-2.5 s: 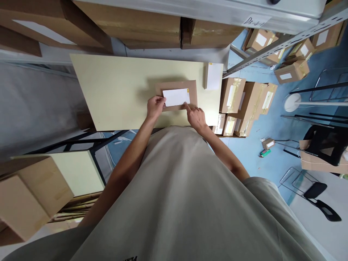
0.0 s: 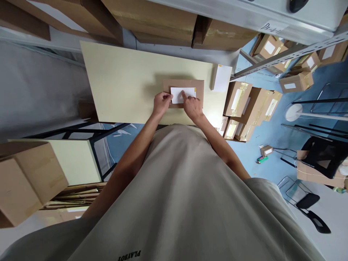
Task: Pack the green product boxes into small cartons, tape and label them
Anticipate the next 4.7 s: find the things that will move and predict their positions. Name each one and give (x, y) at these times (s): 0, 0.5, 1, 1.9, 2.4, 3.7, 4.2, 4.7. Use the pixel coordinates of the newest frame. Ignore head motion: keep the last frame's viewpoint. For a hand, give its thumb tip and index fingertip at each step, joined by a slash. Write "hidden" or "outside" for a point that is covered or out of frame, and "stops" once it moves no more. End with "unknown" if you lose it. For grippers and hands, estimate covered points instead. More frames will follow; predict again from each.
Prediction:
right hand: (188, 102)/(184, 89) (189, 113)/(183, 101) (185, 106)/(179, 92) (184, 111)/(176, 101) (180, 105)/(174, 93) (181, 112)/(173, 100) (178, 101)/(172, 91) (176, 110)/(174, 94)

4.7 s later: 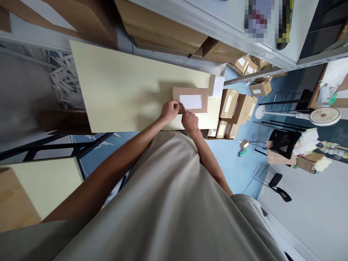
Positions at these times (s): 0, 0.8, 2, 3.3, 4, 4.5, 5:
small brown carton with white label: (190, 100) (188, 101) (234, 134) hidden hidden hidden hidden
left hand: (178, 105)/(181, 107) (183, 113)/(178, 109) (237, 135)/(237, 130) (155, 187)/(155, 187) (109, 253)/(108, 251) (126, 241)/(126, 240) (146, 233)/(144, 233)
right hand: (186, 115)/(182, 100) (204, 112)/(206, 104) (232, 139)/(230, 138) (163, 185)/(165, 178) (94, 258)/(100, 241) (119, 256)/(122, 241) (147, 244)/(147, 236)

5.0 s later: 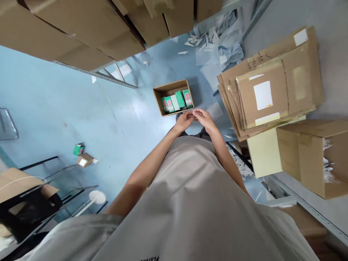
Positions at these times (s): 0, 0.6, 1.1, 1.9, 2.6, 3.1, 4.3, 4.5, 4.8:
green product box with pink picture: (180, 99) (180, 99) (180, 99) (178, 99) (179, 109) (209, 149) outside stops
left hand: (194, 118)/(195, 115) (169, 115)/(170, 115) (174, 103)/(175, 103) (176, 97)/(176, 93) (177, 101)/(176, 98) (217, 145)/(214, 142) outside outside outside
right hand: (191, 112)/(191, 113) (169, 110)/(169, 111) (177, 103)/(178, 104) (180, 105)/(181, 106) (181, 116)/(183, 116) (203, 160)/(204, 160) outside/(228, 258) outside/(232, 254) (242, 260)/(233, 260)

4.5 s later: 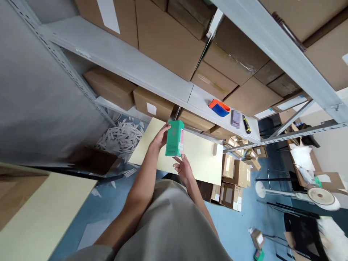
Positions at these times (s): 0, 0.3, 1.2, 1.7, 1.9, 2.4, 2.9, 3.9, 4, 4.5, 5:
green product box with pink picture: (175, 138) (177, 136) (170, 139) (181, 142) (183, 144) (177, 146) (173, 143) (169, 142) (169, 142) (168, 138) (156, 135)
left hand: (171, 125)/(172, 124) (176, 124)/(172, 122) (166, 130)/(164, 124) (183, 134)/(177, 126) (182, 131)/(179, 127) (172, 135)/(174, 130) (173, 133)/(169, 129) (168, 132)/(166, 127) (169, 133)/(166, 127) (161, 148)/(157, 142) (153, 143)/(149, 141)
right hand: (181, 154)/(180, 155) (173, 152)/(184, 148) (180, 153)/(180, 148) (174, 158)/(188, 150) (181, 158)/(188, 152) (183, 159)/(182, 160) (167, 162)/(180, 153) (177, 153)/(179, 150) (172, 152)/(180, 144) (167, 141)/(174, 136) (160, 129)/(162, 126)

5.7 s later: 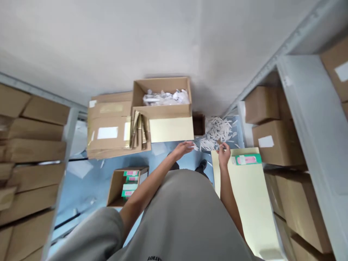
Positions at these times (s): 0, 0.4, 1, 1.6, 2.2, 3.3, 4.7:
folding brown carton with old tape and label: (109, 128) (109, 128) (109, 128) (104, 115) (217, 150) (257, 216) (266, 229)
left hand: (192, 145)/(191, 143) (116, 149)/(115, 148) (111, 148)/(110, 148) (104, 136)/(104, 131) (193, 151)/(196, 143) (253, 196)/(258, 191) (256, 215)/(270, 202)
right hand: (221, 144)/(221, 142) (139, 140)/(141, 140) (125, 145)/(128, 150) (105, 140)/(114, 143) (240, 210)/(244, 204) (258, 250)/(261, 240) (270, 256)/(277, 252)

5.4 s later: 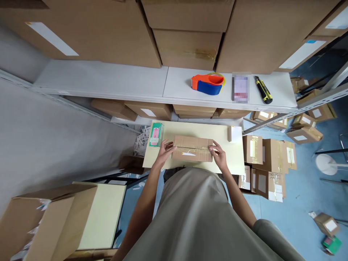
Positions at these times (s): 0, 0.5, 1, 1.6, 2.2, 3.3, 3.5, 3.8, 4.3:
folding brown carton with old tape and label: (192, 149) (192, 148) (193, 145) (195, 136) stops
orange and blue tape dispenser: (208, 84) (208, 84) (208, 84) (208, 84) (203, 94) (193, 156) (193, 156) (192, 155) (191, 150)
left hand: (176, 146)/(172, 140) (177, 143)/(180, 144) (179, 140)/(176, 138) (186, 123)/(180, 107) (195, 129)/(192, 119) (187, 151)/(186, 147) (186, 151)/(185, 150) (184, 149)/(185, 150) (181, 144)/(184, 147)

